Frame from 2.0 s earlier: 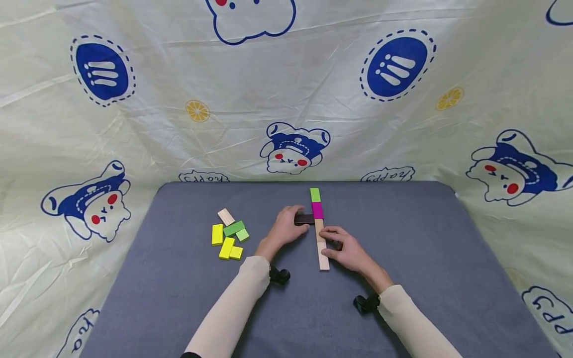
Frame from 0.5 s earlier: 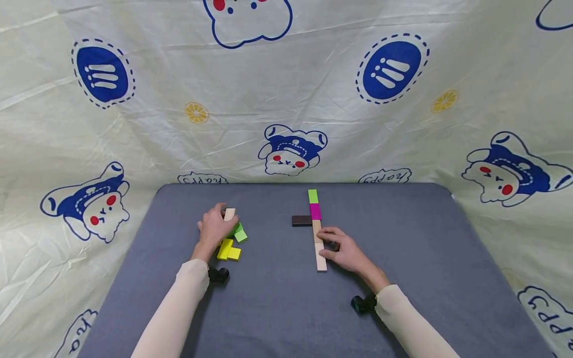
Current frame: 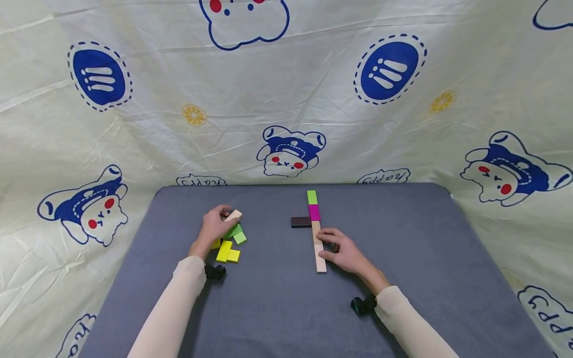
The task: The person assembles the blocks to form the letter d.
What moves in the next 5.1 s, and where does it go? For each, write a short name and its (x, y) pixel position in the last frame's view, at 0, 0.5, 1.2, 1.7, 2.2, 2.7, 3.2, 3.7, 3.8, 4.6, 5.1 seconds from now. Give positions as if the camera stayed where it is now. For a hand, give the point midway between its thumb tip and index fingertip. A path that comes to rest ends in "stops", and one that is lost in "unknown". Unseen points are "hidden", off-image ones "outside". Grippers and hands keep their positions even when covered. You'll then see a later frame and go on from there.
light wooden rectangular block: (234, 216) (233, 217) (241, 214) (257, 213) (275, 221) (280, 225) stops
left hand: (246, 213) (247, 216) (255, 213) (271, 212) (287, 220) (293, 224) (294, 224) (295, 223) (295, 223) (268, 221) (234, 226)

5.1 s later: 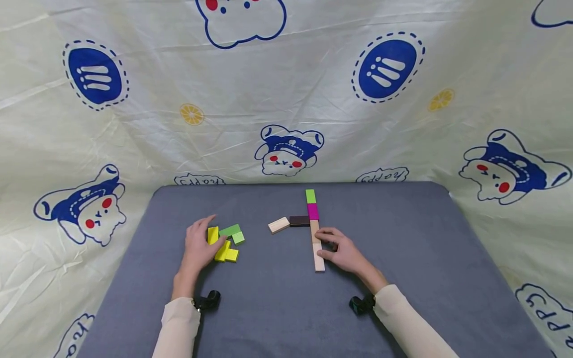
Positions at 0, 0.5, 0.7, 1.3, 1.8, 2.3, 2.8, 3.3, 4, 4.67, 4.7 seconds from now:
yellow rectangular block: (213, 235) (211, 235) (208, 235) (206, 235) (207, 236) (211, 231) (233, 228) (244, 230) (253, 232) stops
left hand: (232, 226) (225, 230) (221, 233) (217, 230) (220, 235) (223, 231) (246, 227) (257, 229) (265, 233) stops

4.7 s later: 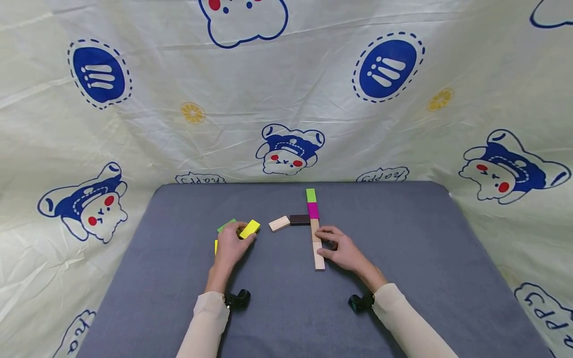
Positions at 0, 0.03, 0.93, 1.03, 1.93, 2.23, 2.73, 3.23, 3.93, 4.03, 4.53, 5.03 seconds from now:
yellow rectangular block: (250, 230) (250, 230) (260, 235) stops
left hand: (263, 229) (263, 229) (272, 234) (273, 233) (276, 233) (268, 228) (245, 224) (238, 225) (239, 227) (239, 227) (236, 225) (243, 224)

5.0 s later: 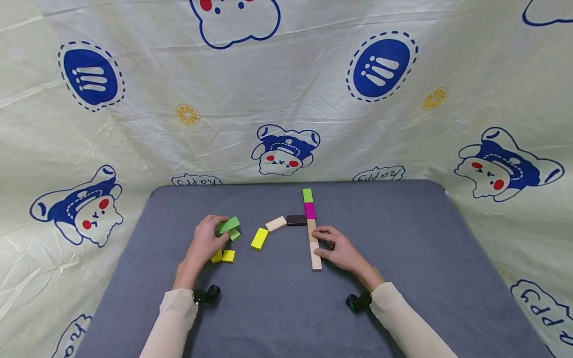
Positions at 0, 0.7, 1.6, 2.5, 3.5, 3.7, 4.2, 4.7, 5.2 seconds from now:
green rectangular block: (229, 225) (248, 241) (261, 257) stops
left hand: (239, 226) (258, 242) (271, 255) stops

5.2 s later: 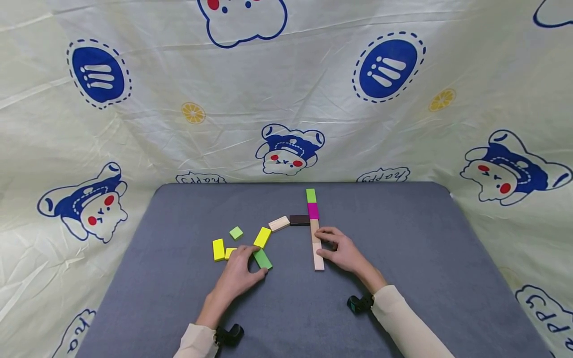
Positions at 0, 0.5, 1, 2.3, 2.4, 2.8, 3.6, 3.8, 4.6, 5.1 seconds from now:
yellow rectangular block: (218, 250) (218, 250) (215, 253) (210, 256) (210, 256) (211, 257) (243, 263) (253, 265) (280, 275) (282, 275)
left hand: (273, 256) (261, 250) (239, 248) (223, 256) (223, 256) (225, 256) (257, 262) (267, 266) (293, 274) (295, 273)

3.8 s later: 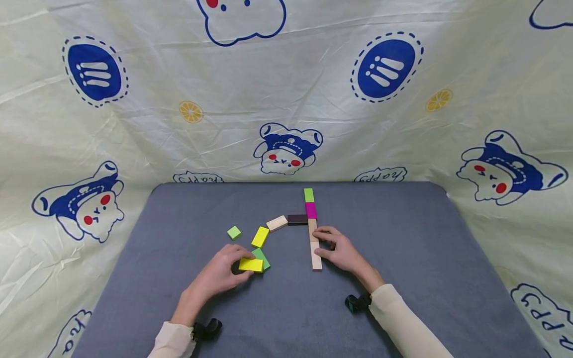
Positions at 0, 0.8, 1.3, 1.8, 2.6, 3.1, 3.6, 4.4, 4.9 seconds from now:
yellow rectangular block: (251, 265) (278, 275) stops
left hand: (265, 265) (291, 273) (293, 272) (293, 271) (275, 263) (273, 261) (248, 249) (243, 254) (252, 255)

